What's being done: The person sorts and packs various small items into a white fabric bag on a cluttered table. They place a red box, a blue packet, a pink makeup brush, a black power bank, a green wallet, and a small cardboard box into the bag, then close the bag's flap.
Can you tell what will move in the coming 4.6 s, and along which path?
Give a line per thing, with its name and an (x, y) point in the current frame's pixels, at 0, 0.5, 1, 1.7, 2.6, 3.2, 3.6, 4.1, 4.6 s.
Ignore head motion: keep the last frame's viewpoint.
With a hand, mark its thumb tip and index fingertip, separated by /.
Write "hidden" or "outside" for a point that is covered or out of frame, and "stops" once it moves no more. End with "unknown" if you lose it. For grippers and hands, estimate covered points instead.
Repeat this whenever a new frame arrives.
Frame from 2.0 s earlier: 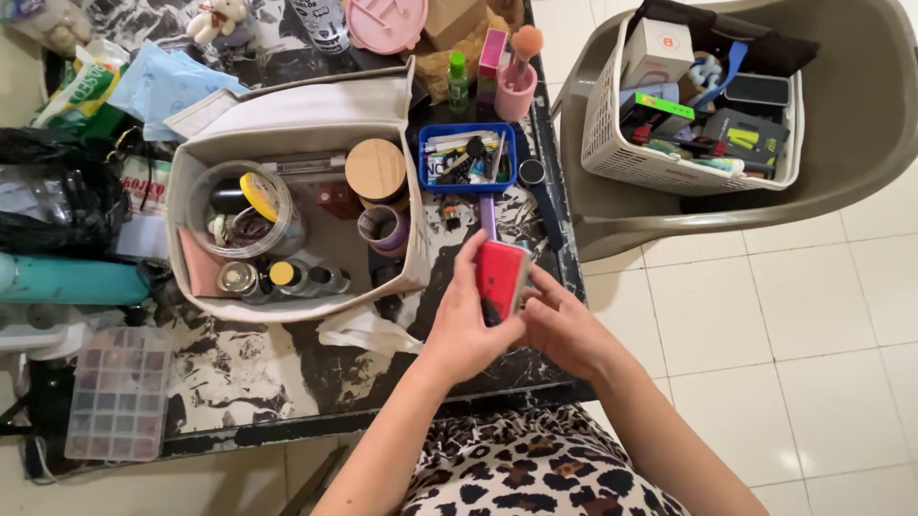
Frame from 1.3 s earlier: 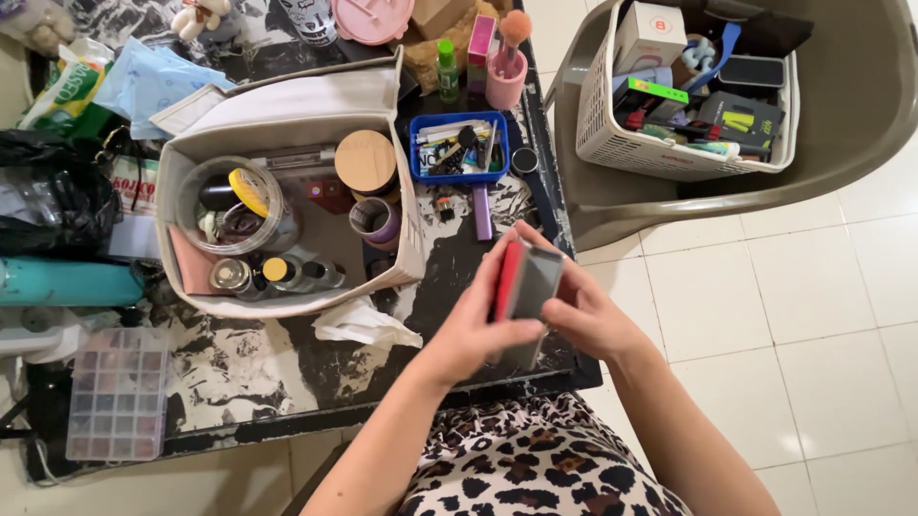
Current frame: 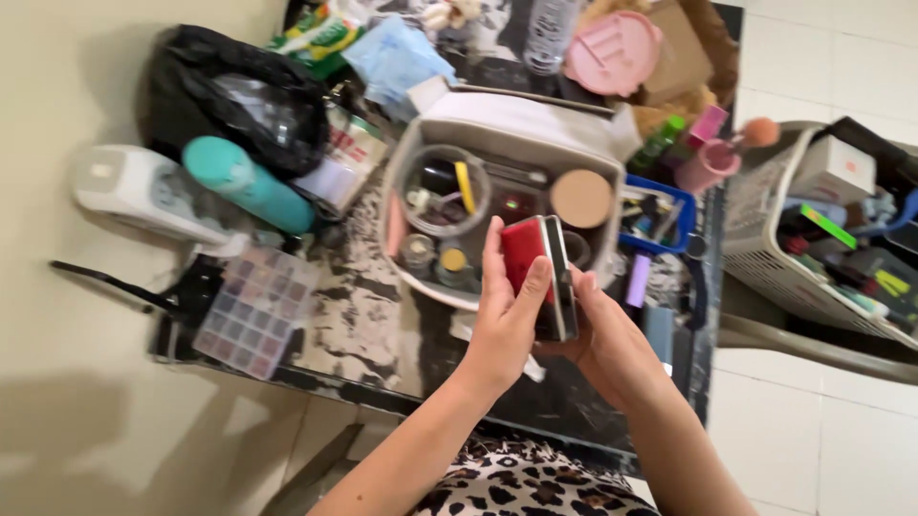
red and black hinged case: (538, 275) (322, 116) (263, 41) (127, 53) (276, 167) (358, 296) (370, 294) stops
left hand: (544, 264)/(495, 223) (285, 72)/(303, 87) outside/(189, 41) (122, 108)/(118, 52) (275, 186)/(265, 141) (349, 306)/(336, 276) (290, 312)/(248, 262) (302, 337)/(245, 274) (343, 221)/(324, 170)
right hand: (585, 271)/(535, 256) (341, 106)/(316, 108) (288, 33)/(274, 21) (156, 114)/(123, 37) (283, 169)/(269, 200) (367, 299)/(382, 317) (381, 304)/(397, 321) (351, 302)/(361, 304) (432, 283)/(425, 246)

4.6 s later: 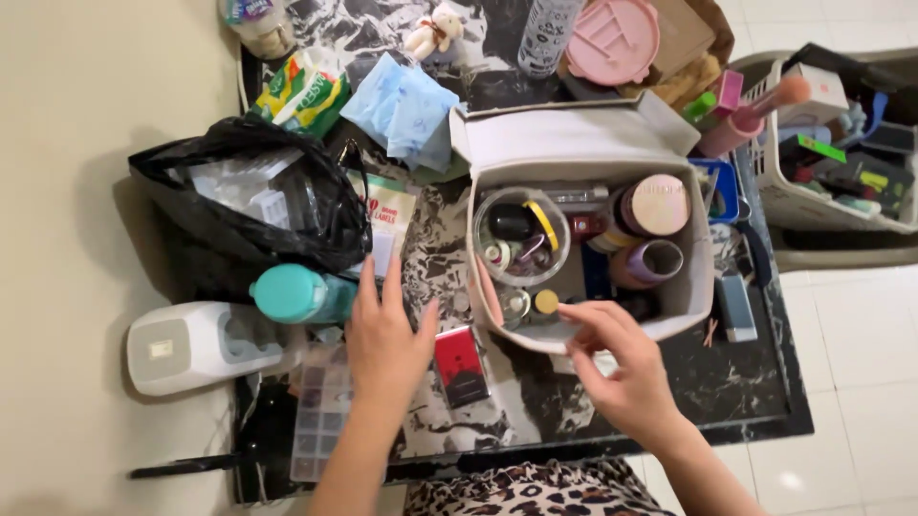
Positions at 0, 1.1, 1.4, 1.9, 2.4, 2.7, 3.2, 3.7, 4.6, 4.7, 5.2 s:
bunch of light blue packets: (403, 110) (410, 92) (410, 62) (656, 221) (699, 251) (711, 224) (633, 236) (701, 194) (686, 213) (662, 230) (785, 205)
left hand: (434, 304)/(395, 256) (432, 119)/(328, 85) (428, 85)/(312, 41) (697, 255)/(603, 180) (743, 276)/(697, 236) (693, 274)/(602, 192) (697, 255)/(612, 214) (700, 255)/(668, 183) (583, 318)/(558, 294) (575, 314)/(559, 296) (586, 286)/(595, 252)
right hand: (574, 347)/(559, 313) (613, 305)/(611, 270) (622, 300)/(620, 265) (669, 256)/(689, 205) (694, 290)/(708, 221) (753, 233)/(738, 225) (679, 223)/(671, 184) (719, 186)/(740, 170) (680, 218)/(718, 183) (663, 231)/(704, 187) (773, 210)/(834, 163)

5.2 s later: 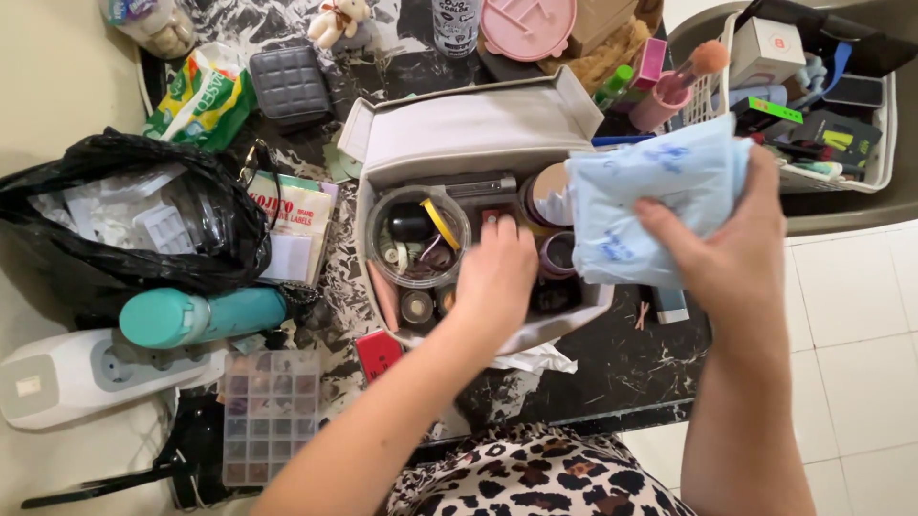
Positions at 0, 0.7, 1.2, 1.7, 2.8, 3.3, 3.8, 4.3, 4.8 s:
bunch of light blue packets: (656, 204) (716, 219) (705, 233) (499, 239) (503, 270) (484, 246) (482, 246) (499, 232) (499, 232)
slim dark red box: (495, 219) hidden hidden (365, 245) (379, 266) (400, 269) (422, 269) (417, 261) (427, 262)
left hand: (500, 284)/(510, 247) (482, 245)/(511, 208) (483, 238)/(508, 216) (354, 267)/(337, 239) (374, 296)/(362, 264) (392, 303)/(383, 268) (408, 302)/(403, 268) (408, 288)/(399, 260) (415, 292)/(406, 261)
right hand: (636, 213)/(698, 158) (707, 223)/(768, 185) (687, 249)/(755, 185) (517, 260)/(520, 234) (543, 305)/(511, 253) (520, 237)/(496, 228) (507, 236)/(475, 199) (515, 307)/(487, 279) (488, 292)/(490, 295)

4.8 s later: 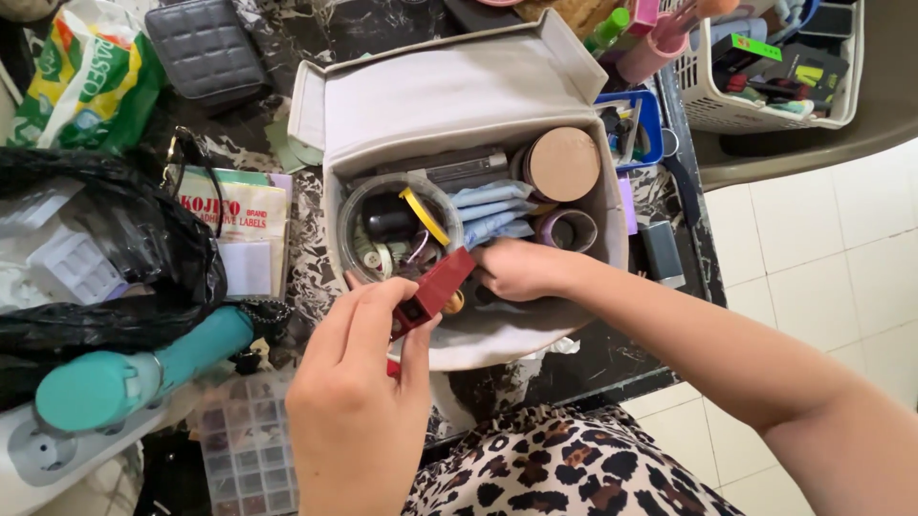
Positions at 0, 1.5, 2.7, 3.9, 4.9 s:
slim dark red box: (435, 291) (576, 261) (518, 280) (510, 299) (521, 300)
left hand: (420, 322)/(406, 288) (545, 317)/(540, 290) (505, 299)/(497, 303) (532, 317)/(490, 300) (523, 273)/(492, 291)
right hand: (479, 277)/(481, 278) (594, 261)/(584, 242) (542, 285)/(532, 277) (526, 309)/(520, 293) (789, 246)/(764, 227)

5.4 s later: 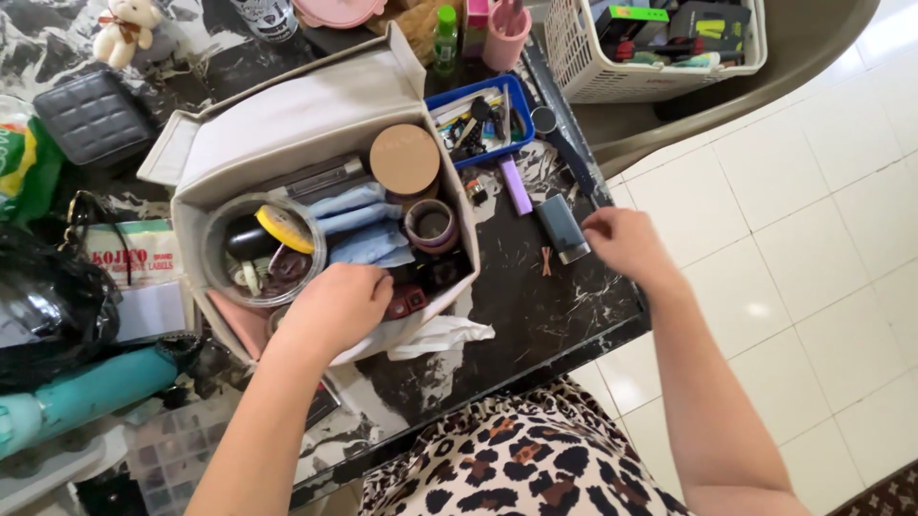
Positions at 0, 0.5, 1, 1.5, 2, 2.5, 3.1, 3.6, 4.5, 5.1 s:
pink cup with makeup brush: (506, 36) (506, 36) (506, 36) (506, 36) (506, 36) (506, 36) (511, 26) (479, 72) (386, 248) (399, 257)
left hand: (387, 285)/(380, 291) (373, 268)/(376, 239) (359, 286)/(355, 272) (383, 282)/(385, 289) (385, 293)/(382, 288) (378, 288)/(378, 260) (377, 304)/(375, 270) (387, 291)/(370, 263) (392, 304)/(376, 296) (382, 278)/(386, 259)
right hand: (582, 238)/(579, 230) (513, 212)/(499, 209) (376, 285)/(376, 274) (368, 257)/(378, 254) (372, 231)/(359, 252) (524, 74)/(520, 63) (488, 46)/(501, 19) (461, 118)/(466, 64) (380, 279)/(383, 228) (397, 257)/(399, 255)

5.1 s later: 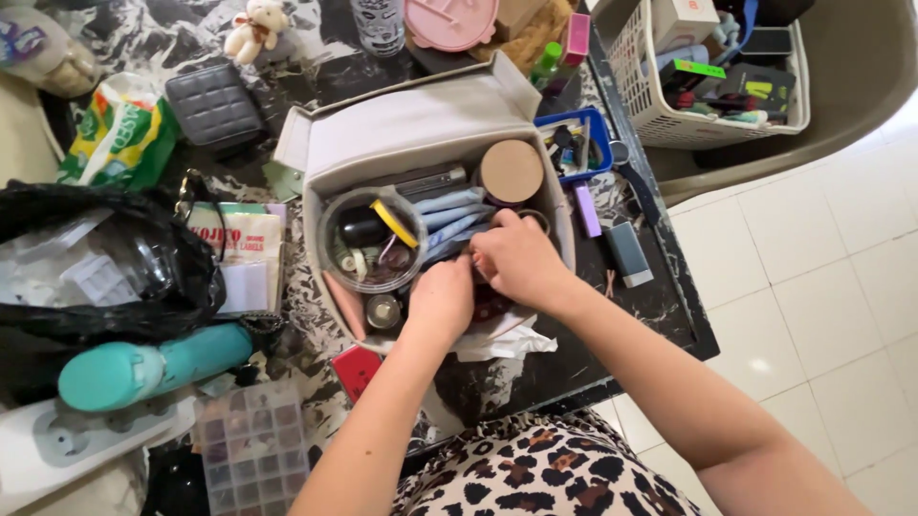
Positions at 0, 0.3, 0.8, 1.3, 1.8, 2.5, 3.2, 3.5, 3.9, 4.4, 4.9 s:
blue tray of small items: (574, 146) (574, 146) (557, 153) (626, 218) (600, 326) (596, 319) stops
black power bank: hidden hidden hidden hidden hidden (453, 59) (528, 114) (589, 137) (644, 175) (538, 244) (674, 262)
left hand: (463, 282)/(465, 265) (464, 284)/(459, 248) (458, 299)/(462, 265) (494, 253)/(509, 220) (549, 215)/(564, 192) (403, 269)/(410, 243) (403, 281)/(424, 257) (469, 270)/(482, 246) (605, 223)/(563, 182) (503, 199)/(564, 211) (699, 215)/(626, 231)
right hand: (483, 263)/(486, 261) (567, 185)/(573, 162) (599, 154)/(600, 160) (673, 219)/(681, 226) (616, 286)/(617, 287) (496, 123)/(488, 83) (510, 132)/(530, 120) (594, 172)/(602, 161) (641, 239)/(671, 184) (653, 242)/(658, 235) (663, 275)/(688, 265)

